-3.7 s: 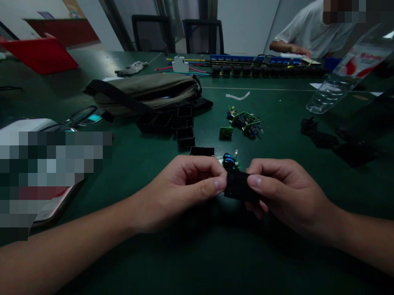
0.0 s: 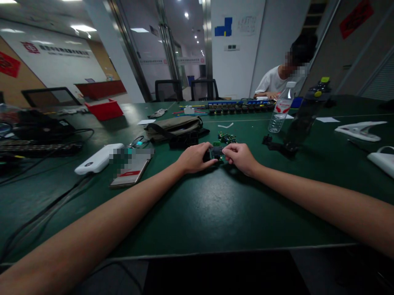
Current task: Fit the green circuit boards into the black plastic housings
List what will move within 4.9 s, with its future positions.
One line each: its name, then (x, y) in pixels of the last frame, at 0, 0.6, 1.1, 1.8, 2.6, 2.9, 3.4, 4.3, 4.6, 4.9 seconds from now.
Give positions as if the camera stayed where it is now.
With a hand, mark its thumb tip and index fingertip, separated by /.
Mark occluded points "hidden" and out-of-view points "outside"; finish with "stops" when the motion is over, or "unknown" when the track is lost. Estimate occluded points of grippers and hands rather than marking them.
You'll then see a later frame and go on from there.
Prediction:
right hand: (223, 150)/(223, 156) (219, 151)/(221, 155) (219, 152)/(220, 154) (217, 160)/(216, 149) (217, 160)/(215, 151) (218, 160)/(216, 150) (218, 157)/(217, 148) (217, 163)/(215, 152) (217, 163)/(215, 151) (219, 156)/(218, 149)

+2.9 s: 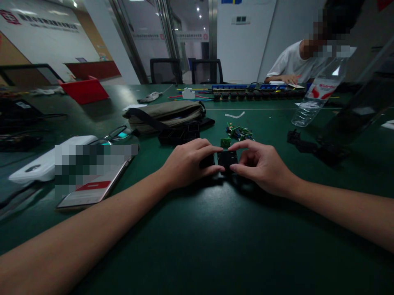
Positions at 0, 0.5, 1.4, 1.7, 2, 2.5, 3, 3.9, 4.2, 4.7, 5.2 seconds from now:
left hand: (223, 169)/(221, 152) (224, 168)/(218, 148) (226, 176)/(222, 157) (227, 176)/(222, 158) (228, 173)/(223, 154) (228, 173)/(227, 149) (226, 168)/(216, 161) (218, 155)/(219, 152) (218, 157)/(223, 147) stops
right hand: (230, 169)/(227, 153) (231, 165)/(229, 149) (230, 176)/(226, 156) (230, 176)/(227, 156) (235, 166)/(232, 153) (236, 162)/(239, 169) (238, 157)/(241, 164) (239, 156)/(243, 164) (240, 156)/(242, 164) (238, 156)/(240, 165) (237, 157)/(243, 170)

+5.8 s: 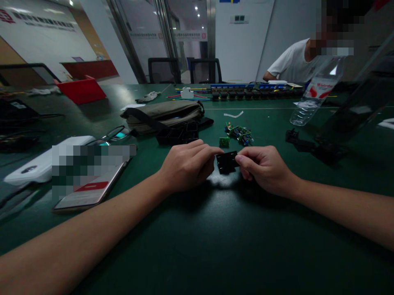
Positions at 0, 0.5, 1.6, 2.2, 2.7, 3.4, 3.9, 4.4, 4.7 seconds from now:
left hand: (213, 158)/(220, 155) (225, 172)/(224, 152) stops

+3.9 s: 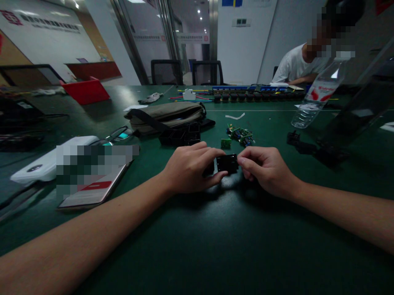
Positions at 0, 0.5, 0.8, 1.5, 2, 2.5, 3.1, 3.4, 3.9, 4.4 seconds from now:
left hand: (225, 173)/(223, 157) (225, 172)/(223, 157) (226, 173)/(222, 157) (226, 173)/(223, 157) (226, 173)/(222, 157) (225, 173)/(222, 158) (225, 172)/(222, 158) (225, 173)/(222, 159) (225, 174)/(223, 160) (232, 179)/(228, 162)

